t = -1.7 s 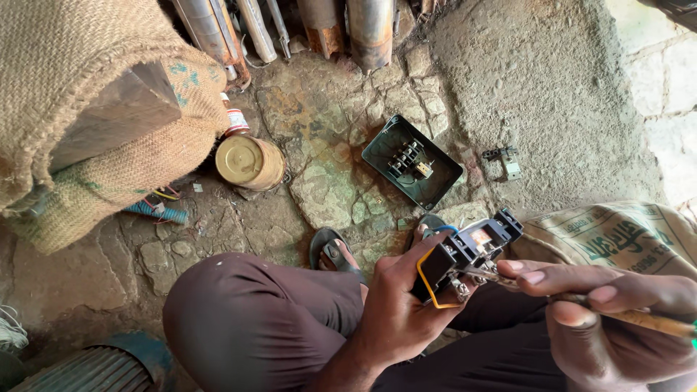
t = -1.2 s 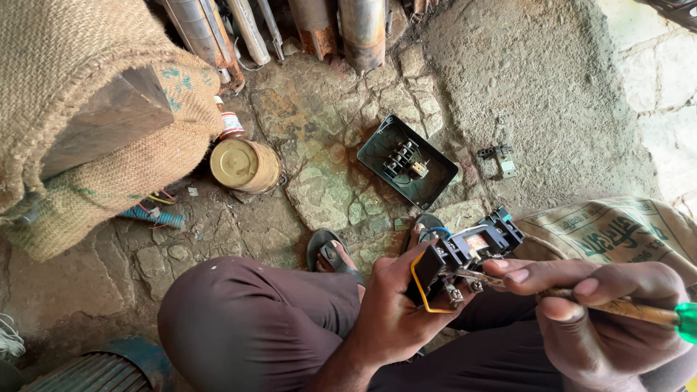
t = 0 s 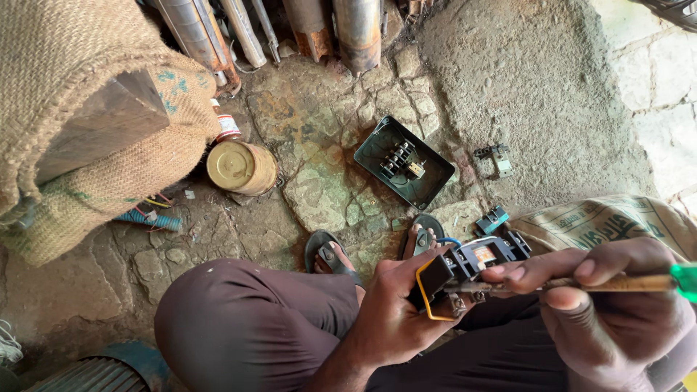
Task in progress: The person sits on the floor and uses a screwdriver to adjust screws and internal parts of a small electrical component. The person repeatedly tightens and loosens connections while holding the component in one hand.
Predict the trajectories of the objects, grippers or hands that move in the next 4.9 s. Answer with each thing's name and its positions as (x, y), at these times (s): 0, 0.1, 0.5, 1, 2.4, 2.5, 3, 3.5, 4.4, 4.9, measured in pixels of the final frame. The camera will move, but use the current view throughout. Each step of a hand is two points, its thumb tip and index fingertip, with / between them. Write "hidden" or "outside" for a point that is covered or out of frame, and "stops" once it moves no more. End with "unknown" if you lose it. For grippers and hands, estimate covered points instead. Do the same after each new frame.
left hand: (477, 305)/(472, 262) (477, 303)/(470, 266) (476, 300)/(467, 268) (476, 305)/(469, 271) (467, 300)/(457, 269) (466, 301)/(461, 266) (462, 296)/(460, 257) (458, 296)/(459, 254) (463, 300)/(458, 270) (462, 302)/(457, 268)
right hand: (565, 300)/(587, 290) (567, 298)/(588, 294) (568, 305)/(602, 288) (561, 305)/(585, 294) (528, 273)/(558, 260) (529, 277)/(558, 266) (521, 266)/(543, 253) (524, 263)/(544, 248) (530, 284)/(564, 268) (542, 299)/(573, 284)

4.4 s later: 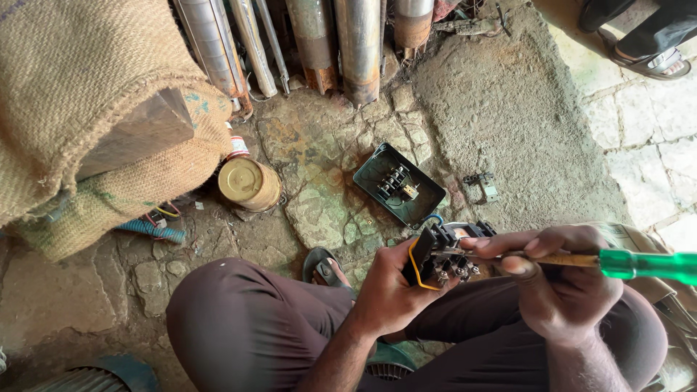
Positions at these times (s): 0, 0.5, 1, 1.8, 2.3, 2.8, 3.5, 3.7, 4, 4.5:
left hand: (459, 282)/(453, 257) (458, 284)/(452, 256) (456, 285)/(452, 255) (458, 287)/(452, 260) (457, 276)/(450, 262) (454, 275)/(444, 261) stops
right hand: (513, 258)/(539, 244) (523, 267)/(547, 255) (517, 269)/(539, 254) (514, 268)/(539, 251) (502, 276)/(522, 264) (497, 255)/(520, 249) stops

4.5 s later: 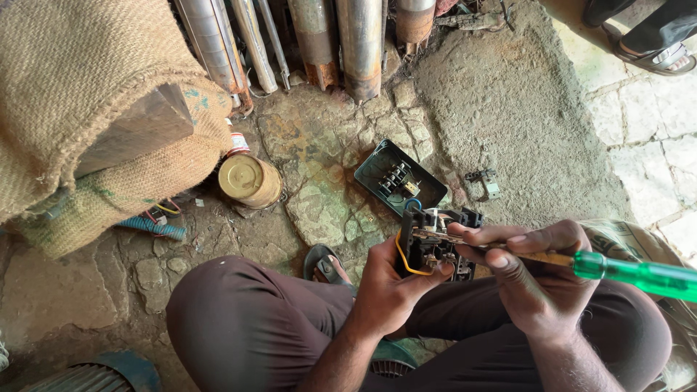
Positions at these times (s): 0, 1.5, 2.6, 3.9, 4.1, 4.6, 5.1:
left hand: (451, 270)/(442, 256) (446, 266)/(439, 248) (440, 266)/(433, 246) (433, 256)/(429, 257) (442, 260)/(439, 250) (441, 260)/(436, 246) (436, 257)/(431, 247)
right hand: (497, 256)/(520, 248) (491, 255)/(514, 245) (486, 258)/(509, 249) (492, 253)/(513, 243) (487, 251)/(508, 240) (488, 250)/(506, 241) (484, 248)/(501, 246)

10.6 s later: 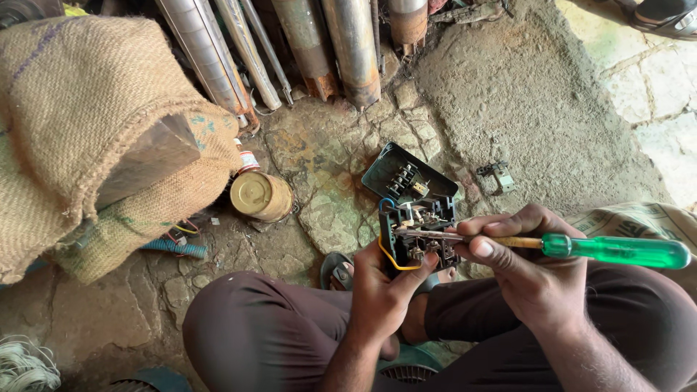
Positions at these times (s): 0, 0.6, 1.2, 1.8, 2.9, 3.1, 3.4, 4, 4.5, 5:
left hand: (431, 257)/(429, 246) (432, 257)/(428, 247) (435, 259)/(427, 252) (436, 259)/(430, 251) (433, 266)/(432, 266) (466, 294)/(457, 295) (485, 322)/(485, 289) (493, 350)/(498, 293) (496, 331)/(493, 263) (473, 325)/(470, 294)
right hand: (484, 247)/(497, 236) (483, 248)/(495, 238) (486, 248)/(498, 235) (479, 249)/(496, 239) (541, 239)/(562, 238) (535, 228)/(556, 226) (497, 229)/(510, 221) (512, 239)/(531, 236) (512, 237)/(533, 234) (538, 230)/(553, 228)

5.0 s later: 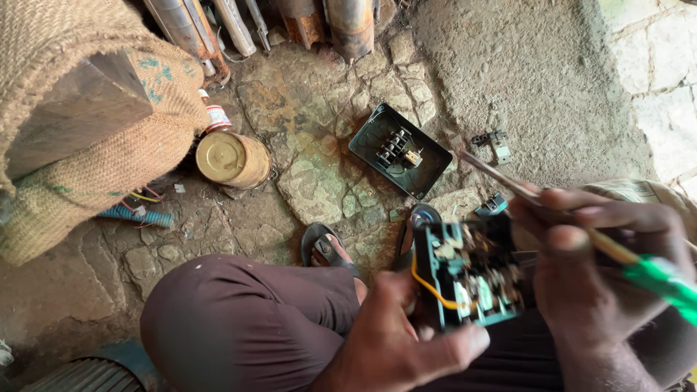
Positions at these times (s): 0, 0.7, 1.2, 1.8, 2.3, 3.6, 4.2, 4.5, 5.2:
left hand: (480, 341)/(474, 298) (463, 313)/(453, 291) (460, 309)/(446, 299) (455, 301)/(445, 286) (462, 300)/(445, 286) (418, 290)/(417, 264) (395, 267)/(390, 242) (381, 269)/(376, 235) (355, 268)/(339, 224)
right hand: (568, 226)/(585, 223) (558, 268)/(598, 262) (539, 251)/(578, 250) (525, 256)/(567, 247) (538, 242)/(574, 239) (620, 233)/(614, 236) (572, 227)/(548, 235) (578, 221)/(551, 227) (615, 206)/(588, 202)

